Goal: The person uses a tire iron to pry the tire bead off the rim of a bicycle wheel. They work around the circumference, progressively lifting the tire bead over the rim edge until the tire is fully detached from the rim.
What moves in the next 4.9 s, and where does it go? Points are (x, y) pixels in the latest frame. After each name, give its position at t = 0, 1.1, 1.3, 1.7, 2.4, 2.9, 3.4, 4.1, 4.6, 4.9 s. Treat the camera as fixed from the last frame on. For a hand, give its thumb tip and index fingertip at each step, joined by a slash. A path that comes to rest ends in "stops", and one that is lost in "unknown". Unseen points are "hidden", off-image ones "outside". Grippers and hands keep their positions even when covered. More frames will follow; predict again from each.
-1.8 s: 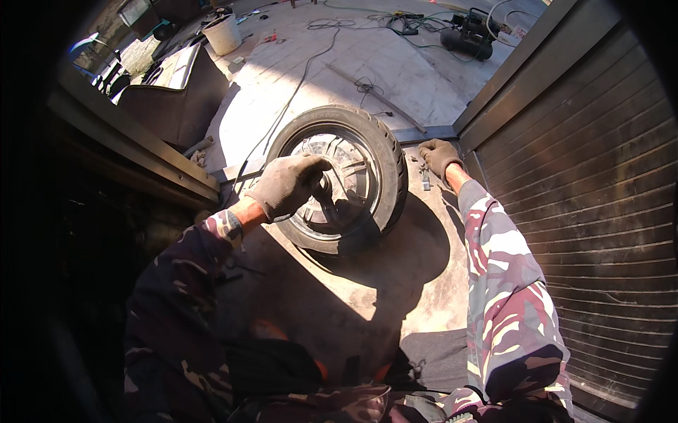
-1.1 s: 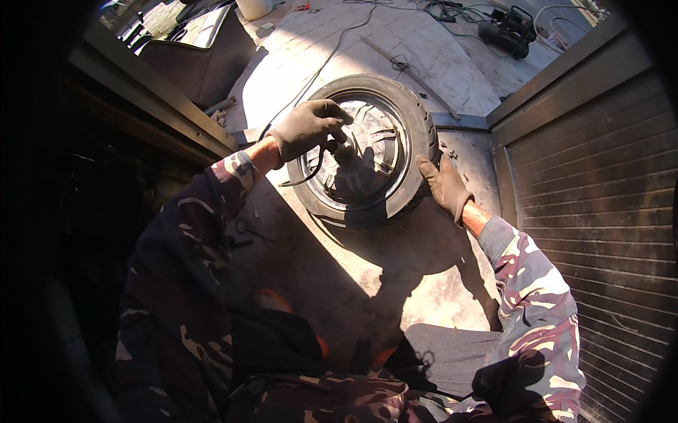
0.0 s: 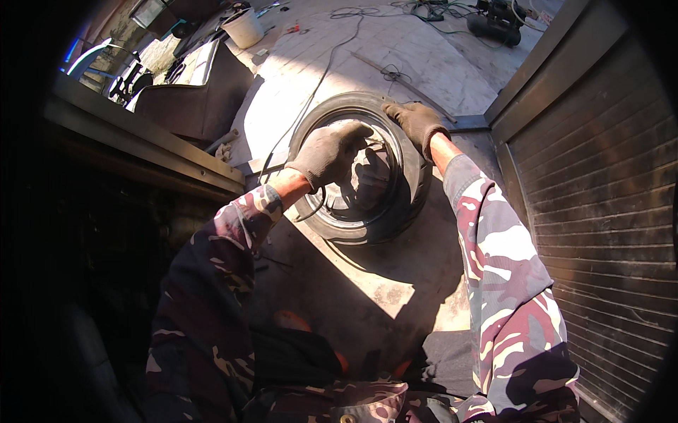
small metal valve tool: hidden hidden hidden hidden hidden hidden hidden (332, 106) (364, 109) (358, 108)
left hand: (365, 142)/(367, 131) (369, 150)/(367, 146) (376, 142)/(377, 141) (373, 165)/(382, 148) (348, 157)/(351, 147) (285, 212)/(283, 211) (288, 228)/(287, 225) (328, 123)/(323, 121) (373, 118)/(370, 115) (362, 114)/(357, 102)
right hand: (388, 107)/(398, 114) (381, 108)/(397, 114) (381, 110)/(396, 114) (382, 112)/(399, 113) (384, 109)/(398, 116) (395, 110)/(387, 105) (390, 103)/(396, 107) (373, 115)/(372, 95) (381, 121)/(365, 102) (375, 124)/(368, 110)

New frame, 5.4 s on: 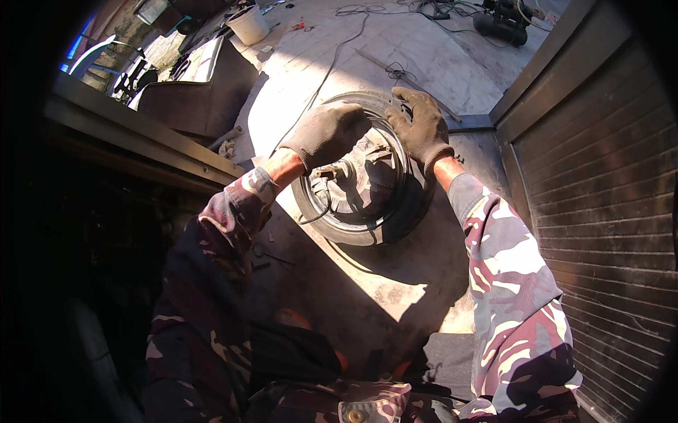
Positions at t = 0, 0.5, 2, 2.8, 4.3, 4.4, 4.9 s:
small metal valve tool: (362, 120) (361, 130) hidden (372, 131) hidden hidden hidden
left hand: (367, 127)/(362, 123) (366, 159)/(356, 153) (368, 183)/(372, 151) (372, 156)/(372, 137) (380, 147)/(372, 151) (377, 132)/(372, 157) (374, 156)/(357, 146)
right hand: (388, 112)/(394, 92) (392, 110)/(401, 101) stops

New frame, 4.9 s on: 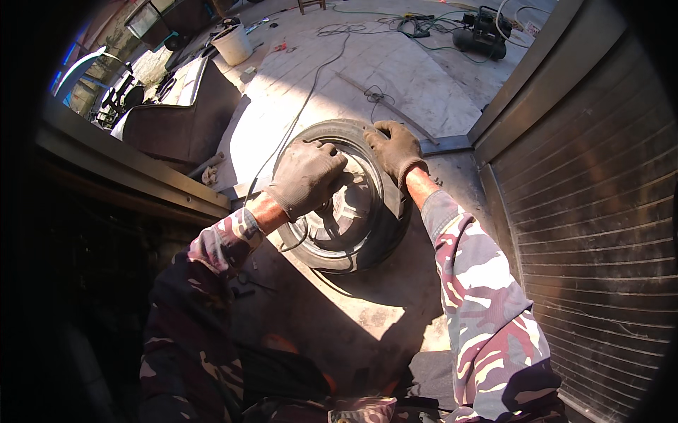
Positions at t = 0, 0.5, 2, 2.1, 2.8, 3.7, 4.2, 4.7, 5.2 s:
left hand: (349, 180)/(333, 171) (355, 183)/(348, 178) (359, 173)/(357, 167) (358, 174)/(359, 169) (359, 159)/(345, 165) (354, 180)/(347, 173) (351, 156)/(344, 178) (352, 173)/(353, 169) (354, 167)/(346, 167)

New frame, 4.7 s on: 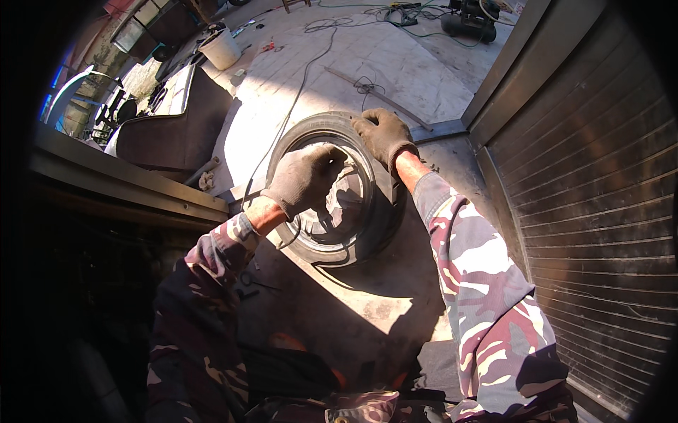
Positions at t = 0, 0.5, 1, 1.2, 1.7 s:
left hand: (341, 164)/(343, 160) (344, 158)/(336, 159) (339, 174)/(338, 163) (337, 174)/(343, 151) (338, 180)/(352, 160)

